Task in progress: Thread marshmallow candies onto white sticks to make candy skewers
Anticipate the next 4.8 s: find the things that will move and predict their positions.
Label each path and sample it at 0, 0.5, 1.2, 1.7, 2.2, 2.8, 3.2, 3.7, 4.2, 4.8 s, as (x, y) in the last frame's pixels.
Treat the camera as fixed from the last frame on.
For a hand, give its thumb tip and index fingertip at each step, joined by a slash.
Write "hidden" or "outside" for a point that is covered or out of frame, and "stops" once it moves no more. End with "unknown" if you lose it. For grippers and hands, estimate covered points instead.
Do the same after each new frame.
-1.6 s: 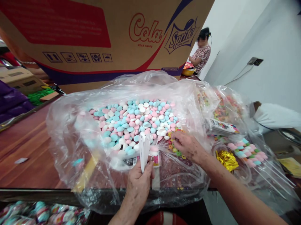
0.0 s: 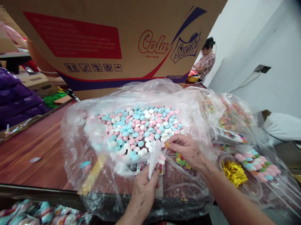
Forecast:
bundle of white sticks: (154, 158) (146, 160) (146, 160) (145, 161) (146, 161) (153, 158) stops
orange candy ring: (167, 145) (159, 152) (159, 151) (159, 152) (159, 152) (164, 153) stops
left hand: (158, 169)/(159, 177) (156, 167)/(157, 170) (155, 168)/(156, 172) (156, 167)/(156, 171) (156, 167)/(156, 169) (158, 168)/(159, 174) (159, 168)/(159, 174) (159, 168)/(159, 171) (160, 169)/(160, 175) (158, 169)/(158, 175)
right hand: (169, 145)/(168, 145) (174, 139)/(170, 138) (171, 147)/(168, 149) (167, 144)/(166, 148) (167, 150)/(162, 149) (171, 141)/(170, 138) (170, 143)/(167, 138) (170, 144)/(165, 139) (169, 142)/(168, 140) (170, 138)/(169, 136)

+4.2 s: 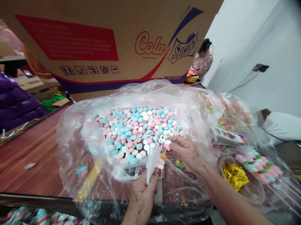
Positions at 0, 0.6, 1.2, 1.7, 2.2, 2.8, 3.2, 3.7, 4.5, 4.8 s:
bundle of white sticks: (152, 163) (151, 163) (149, 162) stops
orange candy ring: (163, 157) (163, 158) (162, 156) (162, 157) (160, 158) (156, 160) stops
pink and white marshmallow: (167, 145) (167, 144) (165, 146) (165, 147) (161, 153) (157, 155) (158, 155) stops
left hand: (158, 173)/(159, 179) (157, 173)/(157, 179) (157, 172)/(156, 179) (156, 173)/(156, 179) (156, 172)/(154, 183) stops
right hand: (168, 145)/(166, 142) (169, 141)/(167, 138) (168, 146)/(162, 141) (168, 146)/(162, 143) (166, 156)/(159, 146) (176, 146)/(174, 148) (177, 147)/(175, 148) (179, 161)/(177, 164) (174, 147)/(172, 149) (174, 152)/(171, 153)

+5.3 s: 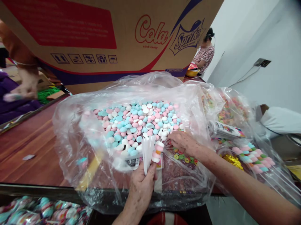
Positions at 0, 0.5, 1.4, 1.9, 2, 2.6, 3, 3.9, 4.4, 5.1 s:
red candy ring: hidden (168, 140) (165, 146) (157, 142) (157, 141) (157, 141) (157, 141) (162, 143) stops
right hand: (171, 142)/(169, 145) (171, 144)/(167, 141) (169, 148)/(161, 147) unknown

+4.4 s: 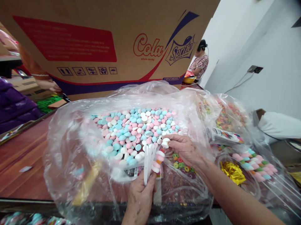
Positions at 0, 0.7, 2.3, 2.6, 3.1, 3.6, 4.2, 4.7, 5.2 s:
bundle of white sticks: (149, 162) (148, 163) (145, 165) hidden hidden hidden (140, 166) stops
pink and white candy skewer: (159, 161) (158, 159) (162, 156) (183, 146) (274, 156) (237, 160) stops
white marshmallow: (166, 143) (163, 146) (164, 145) (183, 133) hidden hidden hidden hidden hidden
right hand: (167, 143)/(162, 139) (167, 147)/(159, 142) (157, 160)/(157, 149) (180, 152)/(176, 141) (264, 160)/(255, 154) (256, 159)/(249, 153) (168, 135)/(161, 130) (176, 143)/(173, 144) (173, 149)/(171, 152)

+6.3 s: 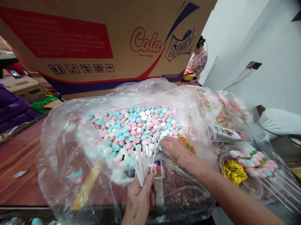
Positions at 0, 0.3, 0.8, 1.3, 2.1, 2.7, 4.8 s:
bundle of white sticks: (141, 167) (141, 168) (141, 169) (142, 168) (152, 165) (152, 164) (147, 165)
white skewer stick: (154, 157) (154, 159) (154, 158) (154, 159) (162, 159) (162, 160) (157, 164)
blue and white marshmallow: hidden hidden hidden (164, 147) (167, 143) (168, 145) (157, 166)
left hand: (155, 171)/(155, 190) (155, 171)/(155, 189) (155, 170)/(155, 188) (156, 171)/(156, 188) (159, 171)/(158, 188) (158, 172)/(158, 187) (157, 171)/(157, 182)
right hand: (166, 147)/(161, 151) (166, 147)/(164, 149) (164, 145)/(159, 143) (165, 150)/(162, 148) (167, 147)/(167, 141) (170, 145)/(170, 142) (162, 165)/(154, 156)

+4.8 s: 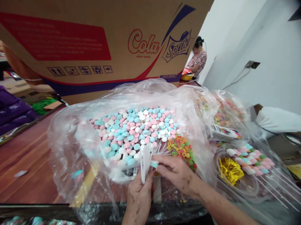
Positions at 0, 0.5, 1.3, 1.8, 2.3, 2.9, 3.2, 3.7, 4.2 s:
bundle of white sticks: (145, 163) (145, 163) (145, 163) (145, 164) (145, 164) (147, 163) (151, 163) (149, 163) (137, 165)
white skewer stick: (155, 162) (156, 159) (156, 158) (156, 158) (155, 159) (157, 159) (160, 159) (157, 161) (149, 159)
yellow candy ring: hidden hidden hidden hidden hidden (168, 144) (165, 143) (157, 157) (150, 154)
left hand: (154, 169)/(155, 180) (154, 170)/(155, 178) (155, 170)/(155, 179) (154, 169)/(155, 177) (154, 170)/(155, 178) (155, 170)/(156, 180) (156, 171)/(157, 182) (155, 171)/(155, 183) (151, 168)/(151, 186)
right hand: (160, 163)/(152, 154) (173, 146)/(169, 145) (173, 149)/(169, 149) (174, 145)/(170, 146) (170, 147)/(167, 150) (168, 146)/(166, 145) (166, 144)/(165, 142) (163, 159)/(155, 158) (159, 143)/(157, 145)

